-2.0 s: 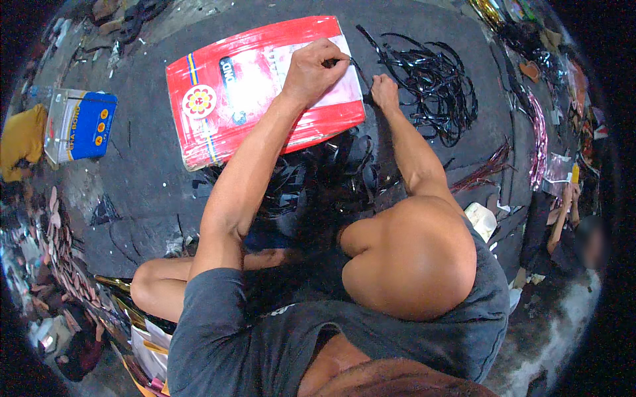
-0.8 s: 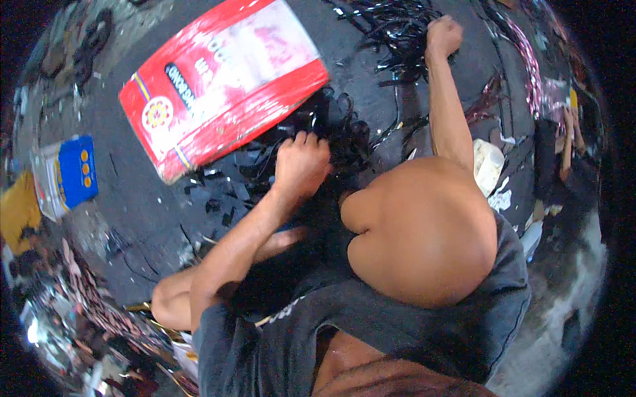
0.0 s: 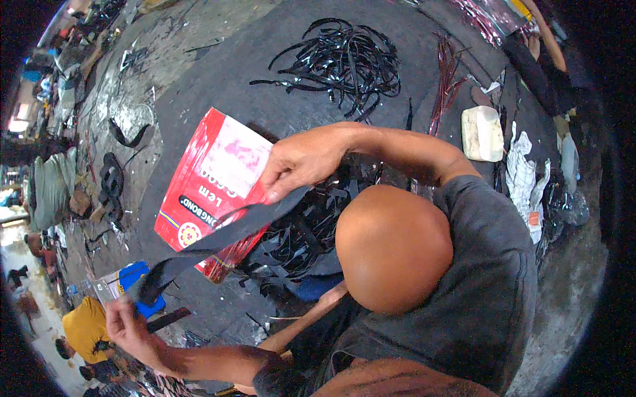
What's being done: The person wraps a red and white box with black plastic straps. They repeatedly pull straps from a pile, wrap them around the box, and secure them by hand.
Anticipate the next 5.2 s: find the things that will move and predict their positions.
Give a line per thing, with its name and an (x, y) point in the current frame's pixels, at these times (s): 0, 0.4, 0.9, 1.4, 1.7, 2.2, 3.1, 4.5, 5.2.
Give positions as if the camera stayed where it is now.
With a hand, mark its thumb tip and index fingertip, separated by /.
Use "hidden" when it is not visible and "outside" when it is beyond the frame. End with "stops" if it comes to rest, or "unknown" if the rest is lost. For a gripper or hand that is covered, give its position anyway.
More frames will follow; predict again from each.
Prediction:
black plastic strap: (214, 241) (213, 235) (238, 282) (223, 234) (206, 213) (211, 191) (206, 206) (215, 200) (217, 197)
left hand: (120, 297)/(129, 304) (262, 239)/(259, 240) (142, 312)/(147, 311) (188, 273)/(185, 277) (165, 284)/(164, 292) (178, 201)/(160, 190) (243, 154)/(235, 151) (245, 141)/(243, 139) (250, 132)/(248, 131)
right hand: (272, 203)/(281, 200) (253, 273)/(215, 241) (336, 216)/(322, 199) (262, 202)/(270, 200) (246, 152)/(256, 149) (225, 160)/(211, 148) (247, 146)/(240, 140) (242, 121)/(253, 117) (230, 103)/(245, 100)

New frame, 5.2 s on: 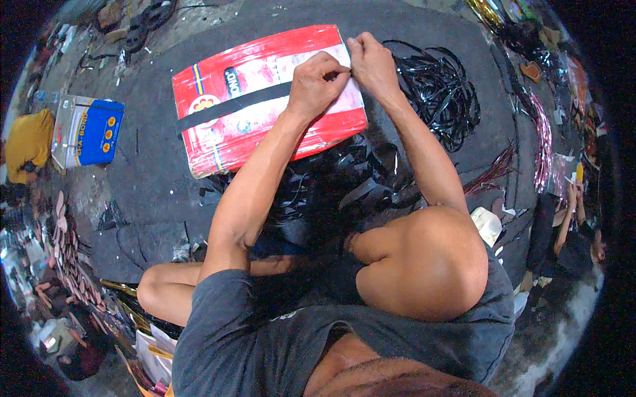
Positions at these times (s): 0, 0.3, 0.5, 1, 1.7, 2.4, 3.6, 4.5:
black plastic strap: (260, 96) (263, 93) (276, 86) (281, 84) (367, 94) (376, 100) hidden hidden
black plastic strap: hidden hidden hidden hidden hidden hidden (334, 138) (385, 125)
left hand: (347, 74)/(345, 72) (346, 75)/(345, 72) (348, 74)/(346, 71) (343, 75)/(341, 73) (351, 76)/(351, 73) (343, 86)/(358, 76) (322, 153)/(313, 146) (349, 144)/(353, 147)
right hand: (350, 38)/(358, 47) (356, 54)/(361, 59) (367, 78)/(372, 83) (355, 41)/(353, 49) (378, 88)/(381, 89) (391, 92)/(394, 93) (357, 163)/(347, 141) (480, 75)/(475, 80)

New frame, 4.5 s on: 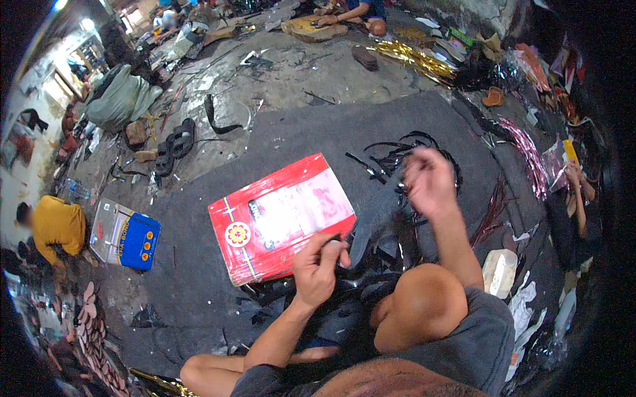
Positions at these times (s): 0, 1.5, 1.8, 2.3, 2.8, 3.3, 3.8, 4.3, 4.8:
black plastic strap: (366, 223) (260, 236) (269, 225) (268, 226) (269, 225) (267, 226) (269, 224) (267, 229) (273, 226)
left hand: (343, 245)/(348, 246) (290, 207)/(283, 191) (323, 197)/(317, 190) (322, 200)/(318, 196) (321, 201)/(318, 195) (320, 202)/(317, 196) (319, 200)/(316, 196) (321, 196)/(317, 195) (334, 192)/(333, 190)
right hand: (425, 151)/(423, 158) (319, 198)/(316, 195) (326, 194)/(325, 188) (330, 199)/(329, 191) (330, 201)/(329, 193) (330, 200)/(328, 193) (328, 195)/(328, 189) (328, 189)/(337, 183) (340, 181)/(344, 189)

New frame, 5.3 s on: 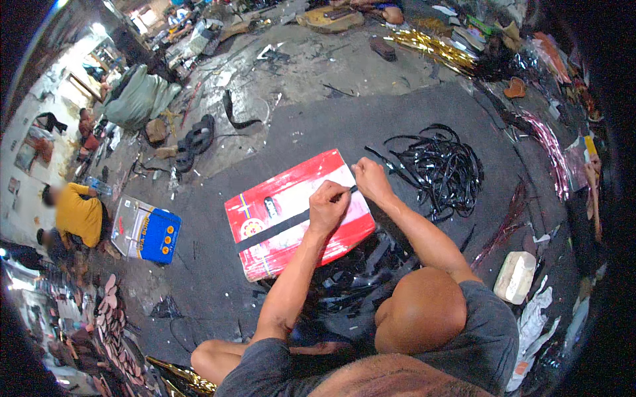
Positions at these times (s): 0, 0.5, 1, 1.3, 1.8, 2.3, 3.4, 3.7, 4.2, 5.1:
black plastic strap: (293, 221) (306, 205) (306, 207) (341, 195) (375, 199) (383, 202) (417, 186) hidden hidden hidden
black plastic strap: hidden hidden hidden hidden hidden hidden hidden (398, 264) (389, 263) (283, 215)
left hand: (347, 192)/(347, 190) (351, 193)/(350, 191) (351, 194)/(350, 192) (351, 193)/(351, 190) (353, 190)/(353, 187) (351, 190)/(351, 188) (390, 256)/(392, 247) (390, 275)/(386, 274) (379, 272)/(376, 261) (215, 254)/(219, 262)
right hand: (352, 166)/(358, 170) (388, 191)/(395, 194) (352, 163)/(354, 165) (362, 172)/(364, 178) (381, 185)/(384, 189) (394, 189)/(398, 188) (441, 171)/(444, 171) (415, 173)/(413, 174) (386, 283)/(372, 265) (358, 176)/(353, 175)

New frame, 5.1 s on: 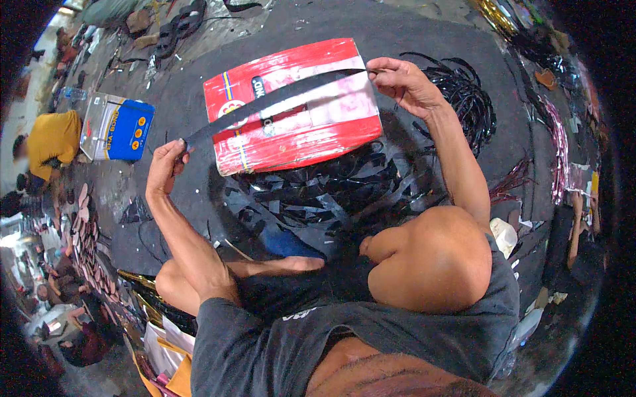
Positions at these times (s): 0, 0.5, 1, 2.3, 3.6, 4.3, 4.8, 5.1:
black plastic strap: (273, 96) (291, 106) (283, 111) (282, 108) (288, 107) (292, 101) (300, 97) (309, 92)
left hand: (185, 141)/(189, 151) (277, 88)/(267, 73) (352, 94)/(349, 84) (355, 98)/(351, 89) (361, 88)/(359, 86) (372, 87)/(368, 84) stops
right hand: (377, 69)/(369, 67) (345, 89)/(348, 78) (362, 90)/(362, 82) (367, 90)/(366, 82) (368, 79)/(374, 86) (375, 60)/(377, 67) (386, 93)/(391, 97) (411, 103)/(418, 104)

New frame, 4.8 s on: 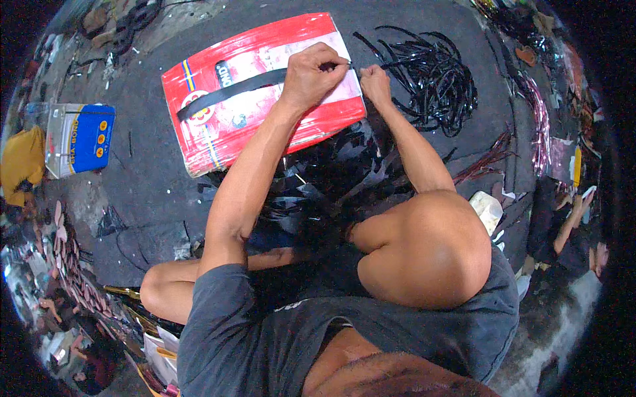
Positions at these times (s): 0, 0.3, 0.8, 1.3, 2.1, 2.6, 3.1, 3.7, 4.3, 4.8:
black plastic strap: (268, 78) (278, 72) (281, 72) (359, 85) (375, 99) (416, 102) hidden hidden hidden hidden
black plastic strap: hidden hidden hidden hidden hidden hidden (379, 134) (362, 193) (437, 248) (334, 212)
left hand: (346, 66)/(344, 63) (344, 66)/(343, 63) (342, 69)/(342, 65) (345, 70)/(343, 66) (338, 81)/(357, 69) (342, 84)/(357, 71) (338, 86)/(354, 72) (214, 127)/(218, 97) (337, 228)/(345, 228) (299, 229)/(307, 198)
right hand: (361, 69)/(365, 72) (387, 78)/(395, 79) (348, 39)/(345, 47) (367, 74)/(368, 79) (406, 81)/(410, 83) (426, 92)/(427, 88) (386, 130)/(388, 131) (374, 186)/(383, 174) (557, 354)/(561, 294) (391, 222)/(402, 205)

